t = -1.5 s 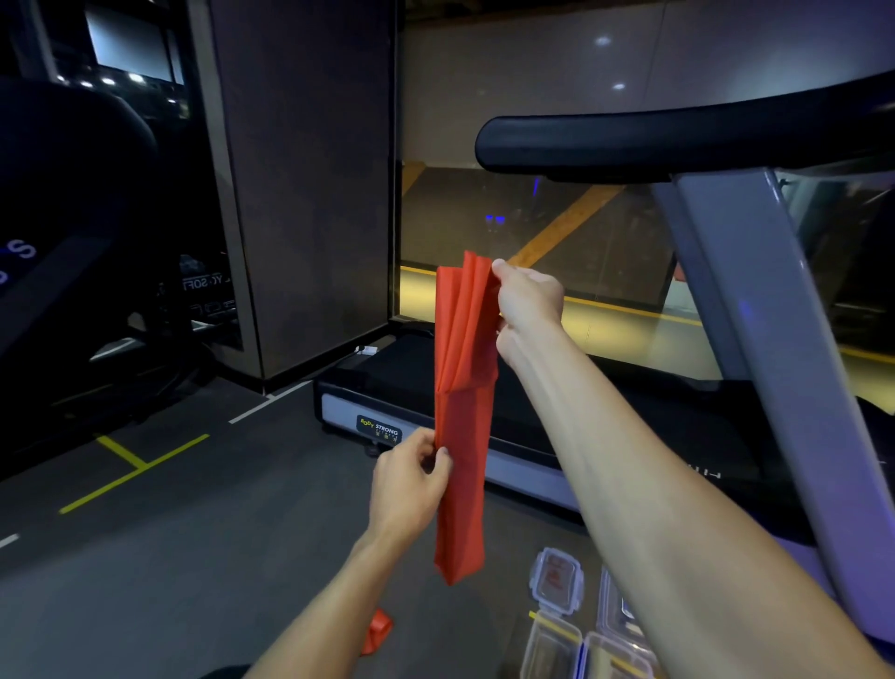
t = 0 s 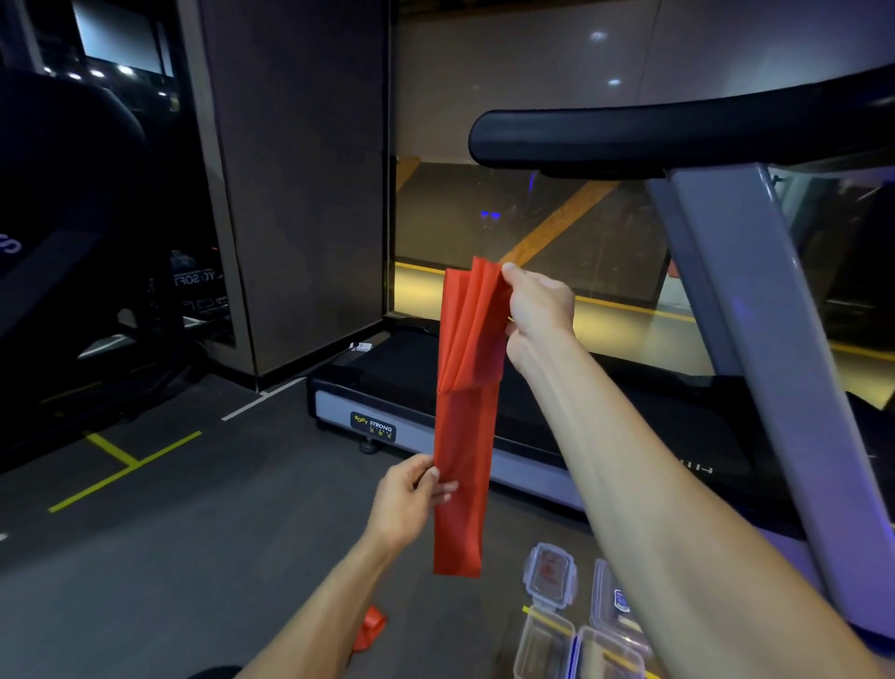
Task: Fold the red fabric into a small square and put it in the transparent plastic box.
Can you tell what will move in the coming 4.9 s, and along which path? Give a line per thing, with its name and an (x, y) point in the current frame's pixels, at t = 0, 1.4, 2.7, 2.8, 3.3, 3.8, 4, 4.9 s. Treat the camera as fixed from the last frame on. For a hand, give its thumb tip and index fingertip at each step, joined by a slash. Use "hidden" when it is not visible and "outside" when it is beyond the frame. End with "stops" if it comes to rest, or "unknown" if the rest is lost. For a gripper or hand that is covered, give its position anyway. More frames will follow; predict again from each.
long red fabric band: (467, 413) (438, 500) (446, 485) (447, 480) (441, 481) (442, 468) (442, 460) (464, 425)
left hand: (432, 472)/(449, 468) (417, 418)/(425, 404) (415, 424)/(436, 401) (417, 425)/(438, 401) (466, 449)/(442, 400) (438, 422)/(436, 396) (438, 414)/(436, 389) (437, 475)/(440, 438)
right hand: (499, 269)/(498, 273) (465, 459)/(460, 464) (486, 419)/(480, 421) (489, 415)/(481, 419) (485, 409)/(479, 410) (470, 405)/(471, 409) (464, 409)/(472, 403) (479, 363)/(483, 357)

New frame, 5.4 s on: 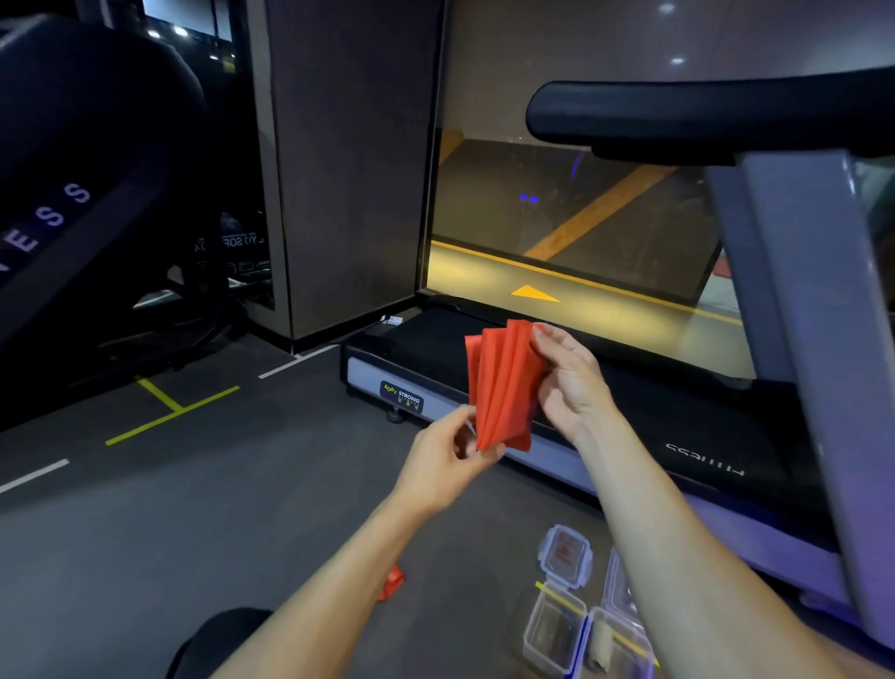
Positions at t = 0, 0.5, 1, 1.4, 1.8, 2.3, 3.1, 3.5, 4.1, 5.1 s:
long red fabric band: (505, 384) (503, 386) (501, 386) (498, 396) (488, 388) (497, 404) (463, 431) (458, 488) (446, 551) (450, 557)
left hand: (505, 447)/(498, 423) (486, 442)/(471, 419) (483, 431)/(471, 417) (483, 460)/(459, 441) (486, 466)/(482, 463) (472, 477)/(462, 485) (442, 468)/(448, 466) (426, 508)/(428, 507) (423, 536)/(435, 535) (429, 540)/(435, 545)
right hand: (527, 332)/(527, 328) (530, 332)/(526, 327) (523, 333)/(520, 328) (518, 338)/(516, 332) (515, 314)/(510, 308) (528, 330)/(525, 324) (474, 387)/(475, 382) (466, 454)/(468, 450) (459, 529)/(457, 536) (459, 536)/(464, 534)

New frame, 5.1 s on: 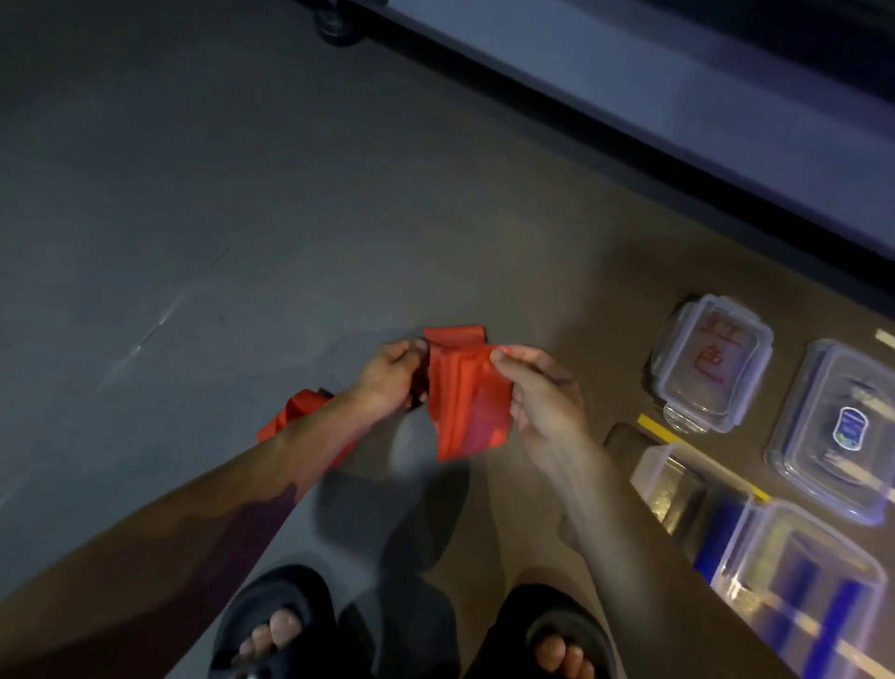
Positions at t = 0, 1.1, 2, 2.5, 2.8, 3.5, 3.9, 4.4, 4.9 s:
long red fabric band: (466, 396) (457, 385) (465, 435) hidden hidden hidden hidden hidden hidden
left hand: (423, 348)/(434, 365) (445, 370)/(421, 299) (446, 440)/(439, 428) unknown
right hand: (487, 359)/(498, 355) (468, 355)/(474, 351) (489, 441)/(500, 441) unknown

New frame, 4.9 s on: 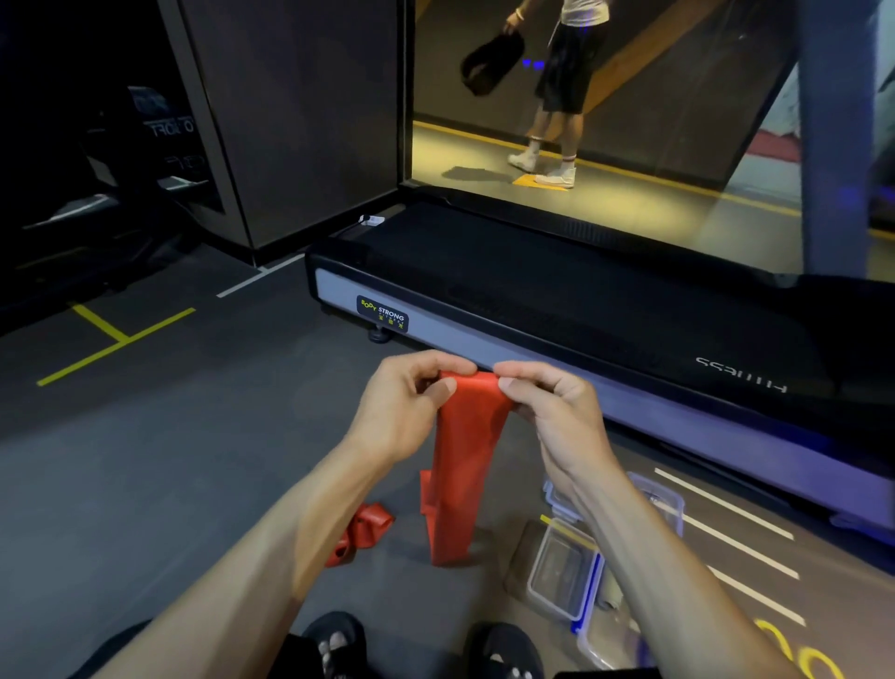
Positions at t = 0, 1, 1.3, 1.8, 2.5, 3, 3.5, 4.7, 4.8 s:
long red fabric band: (463, 465) (464, 466) (456, 469) (463, 482) (467, 483) (461, 473) (469, 473) (469, 494) (469, 491)
left hand: (448, 384)/(472, 372) (459, 384)/(475, 371) (453, 379)/(464, 374) (462, 401)/(471, 402) (466, 412)/(473, 402) (464, 404)/(474, 395) (474, 400)/(482, 392) (478, 427)/(477, 420) (479, 423)/(470, 408)
right hand: (500, 385)/(493, 371) (504, 382)/(501, 371) (493, 395)/(490, 381) (494, 412)/(494, 412) (500, 420)/(501, 422) (497, 402)/(487, 396) (507, 405)/(492, 405) (473, 424)/(483, 432) (473, 419)/(483, 428)

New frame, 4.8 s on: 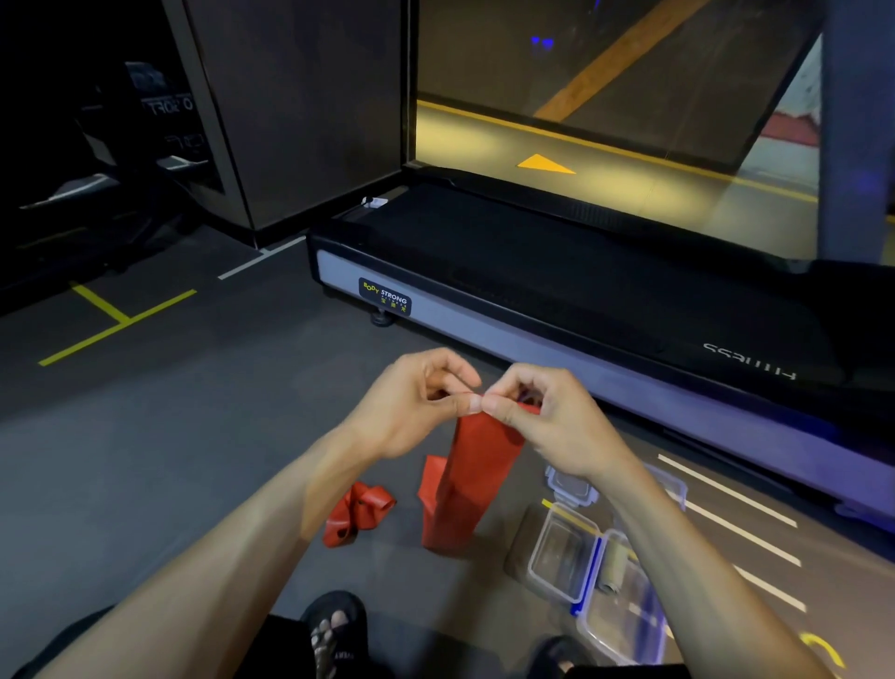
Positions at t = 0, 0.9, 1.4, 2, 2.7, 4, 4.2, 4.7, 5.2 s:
long red fabric band: (471, 473) (477, 458) (487, 455) (478, 460) (479, 457) (473, 464) (478, 460) (494, 455) (482, 466)
left hand: (482, 404)/(473, 389) (492, 384)/(481, 414) (493, 395)/(490, 423) (494, 394)/(502, 388) (496, 395)/(498, 377) (491, 394)/(497, 391) (494, 397)/(497, 379) (495, 398)/(511, 361) (492, 400)/(489, 408)
right hand: (476, 400)/(486, 409) (503, 378)/(498, 387) (506, 381)/(498, 388) (507, 389)/(488, 397) (503, 390)/(503, 392) (493, 406)/(491, 407) (502, 395)/(497, 403) (517, 387)/(513, 402) (503, 403)/(505, 407)

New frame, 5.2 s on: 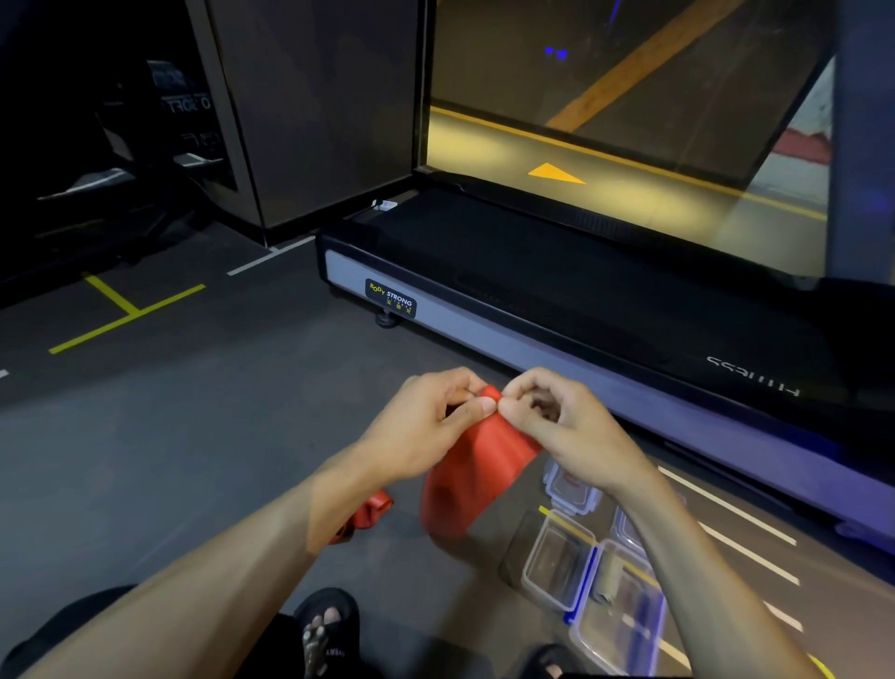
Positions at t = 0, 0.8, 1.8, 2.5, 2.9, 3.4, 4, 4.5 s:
left hand: (491, 401)/(488, 409) (488, 389)/(501, 358) (489, 392)/(502, 386) (491, 392)/(499, 392) (492, 390)/(498, 407) (482, 385)/(498, 356) (483, 386)/(496, 392) (481, 381)/(484, 399)
right hand: (501, 404)/(503, 408) (507, 379)/(505, 408) (515, 375)/(515, 394) (498, 386)/(499, 418) (496, 396)/(516, 406) (502, 379)/(512, 415) (488, 402)/(506, 407) (498, 383)/(498, 407)

